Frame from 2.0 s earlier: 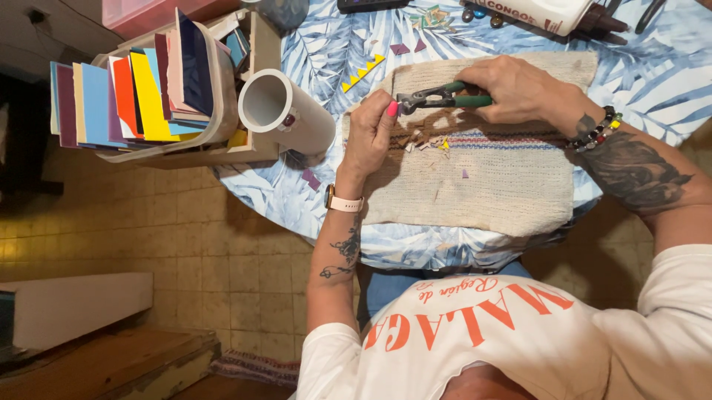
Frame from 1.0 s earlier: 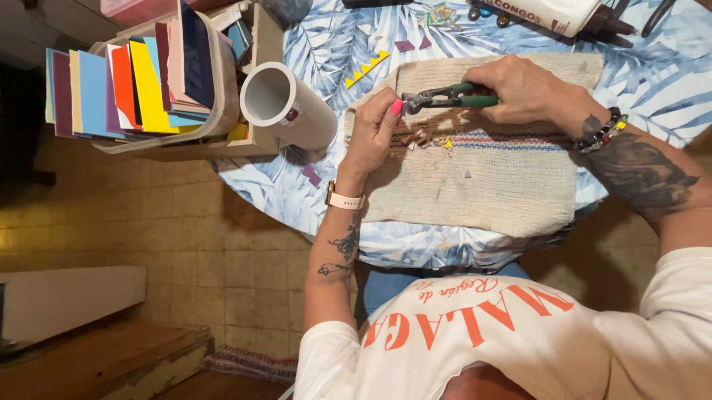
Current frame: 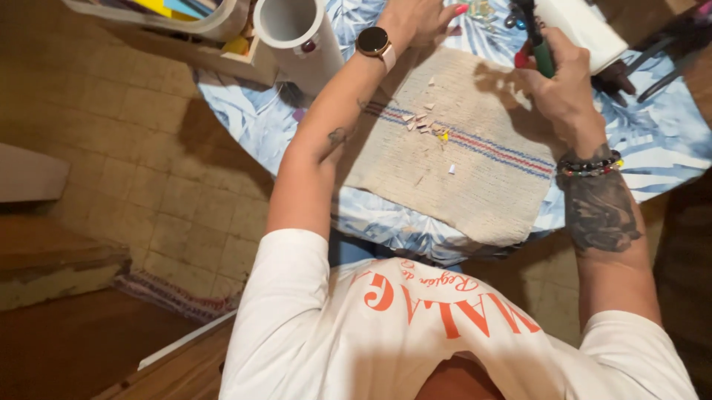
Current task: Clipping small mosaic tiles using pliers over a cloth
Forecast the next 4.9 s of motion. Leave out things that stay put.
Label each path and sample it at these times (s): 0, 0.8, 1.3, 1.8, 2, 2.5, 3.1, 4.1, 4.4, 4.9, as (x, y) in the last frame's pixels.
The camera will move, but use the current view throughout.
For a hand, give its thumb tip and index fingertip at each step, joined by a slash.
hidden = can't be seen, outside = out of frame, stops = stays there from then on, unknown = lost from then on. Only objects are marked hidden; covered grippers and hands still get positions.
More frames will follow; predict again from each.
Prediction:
green-handled tile pliers: (535, 36) (487, 66) (470, 81) (475, 90) (481, 80) (480, 79) (476, 91) (477, 88) (477, 90) (473, 97)
small purple tile piece: (311, 129) (311, 129) (363, 110) (420, 48) (417, 66) (421, 78) (434, 76) (437, 76) (438, 77) (434, 88)
left hand: (470, 13)/(431, 23) (308, 137)/(293, 131) (355, 126)/(357, 104) (416, 60)/(421, 33) (415, 71)/(421, 51) (417, 76)/(424, 64) (426, 79)/(431, 70) (429, 76)/(435, 66) (430, 77)/(434, 66) (434, 83)/(427, 96)
right hand: (515, 71)/(522, 54) (466, 107)/(469, 100) (463, 108)/(465, 92) (481, 109)/(477, 96) (495, 100)/(496, 87) (502, 101)/(504, 79) (505, 116)/(497, 86) (505, 113)/(497, 83) (503, 112)/(498, 89) (501, 114)/(497, 100)

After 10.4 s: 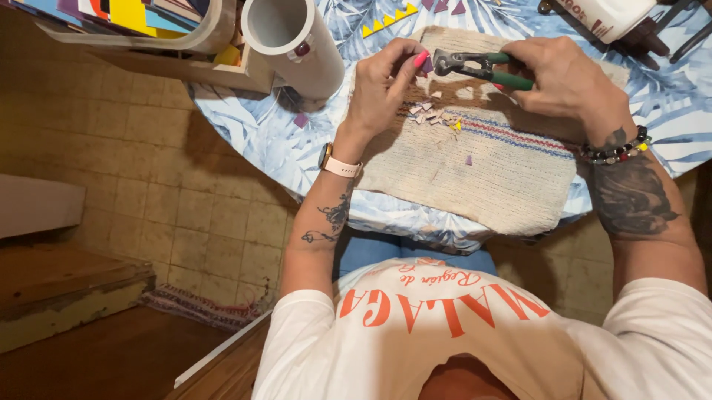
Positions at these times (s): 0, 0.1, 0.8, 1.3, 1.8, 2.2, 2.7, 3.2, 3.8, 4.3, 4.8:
left hand: (418, 58)/(426, 57) (418, 59)/(426, 57) (419, 58)/(420, 42) (419, 60)/(416, 44) (418, 59)/(420, 47) (415, 56)/(420, 48) (423, 67)/(419, 81) stops
right hand: (509, 89)/(508, 64) (510, 91)/(506, 63) (509, 99)/(496, 67) (508, 96)/(499, 73) (510, 96)/(500, 73) (511, 94)/(503, 75) (507, 94)/(502, 78) (509, 91)/(505, 80) (499, 88)/(494, 69) stops

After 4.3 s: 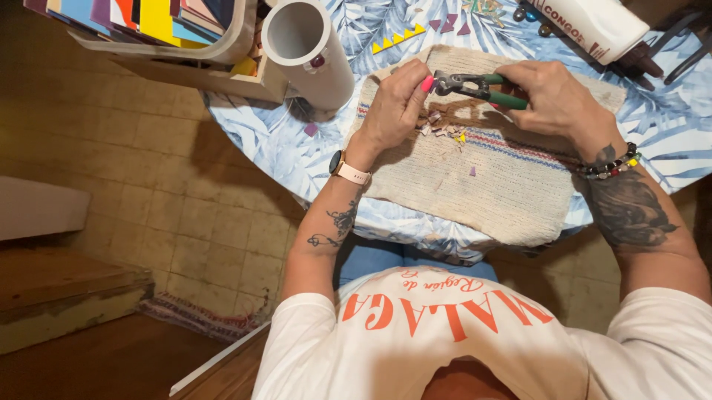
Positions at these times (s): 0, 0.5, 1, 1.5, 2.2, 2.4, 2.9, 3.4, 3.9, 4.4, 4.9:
right hand: (505, 104)/(497, 80) (508, 107)/(497, 80) (507, 106)/(497, 83) (507, 106)/(499, 89) (503, 104)/(499, 90) (505, 104)/(498, 83) (500, 104)/(499, 89) (505, 107)/(496, 83) (505, 104)/(503, 93) (508, 107)/(498, 86) (503, 104)/(504, 95)

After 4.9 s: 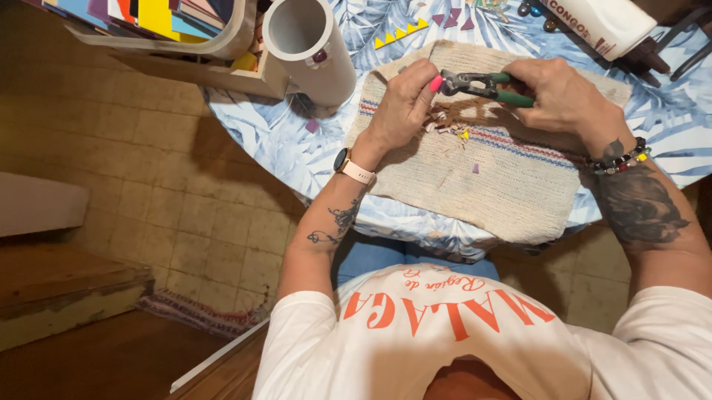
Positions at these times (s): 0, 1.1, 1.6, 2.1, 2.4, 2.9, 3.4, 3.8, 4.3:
green-handled tile pliers: (486, 86) (543, 19) (532, 24) (548, 31) (551, 42) (557, 25) (507, 48) (485, 82) (483, 92)
small purple tile piece: (311, 126) (311, 126) (311, 126) (311, 126) (311, 126) (368, 143) (417, 58) (431, 77) (432, 94)
left hand: (439, 79)/(433, 96) (449, 52)/(443, 69) (467, 20)/(456, 8) (315, 159)/(317, 154) (322, 140)/(303, 124) (370, 143)/(367, 124) (423, 70)/(417, 47) (439, 88)/(433, 67) (435, 100)/(433, 84)
right hand: (510, 101)/(511, 91) (517, 61)/(512, 64) (512, 69)/(502, 68) (521, 62)/(518, 58) (531, 69)/(534, 60) (527, 48)/(525, 56) (519, 71)/(518, 67) (520, 97)/(505, 69) (519, 103)/(502, 69)

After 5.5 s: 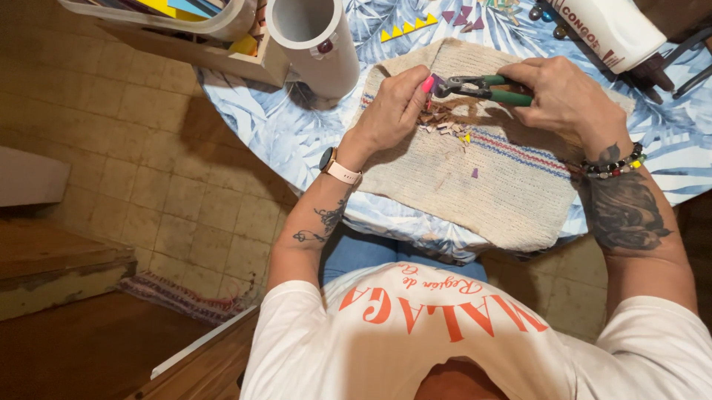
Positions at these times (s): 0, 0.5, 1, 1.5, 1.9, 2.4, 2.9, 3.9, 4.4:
green-handled tile pliers: (482, 88) (482, 88) (481, 88) (482, 89) (481, 89) (481, 87) (480, 87) (483, 88) (499, 72)
right hand: (513, 101)/(499, 77) (514, 104)/(501, 81) (516, 105)/(501, 80) (514, 104)/(510, 86) (504, 102)/(516, 96) (501, 100)/(508, 85) (506, 101)/(504, 82) (507, 99)/(513, 98) (517, 87)/(526, 86)

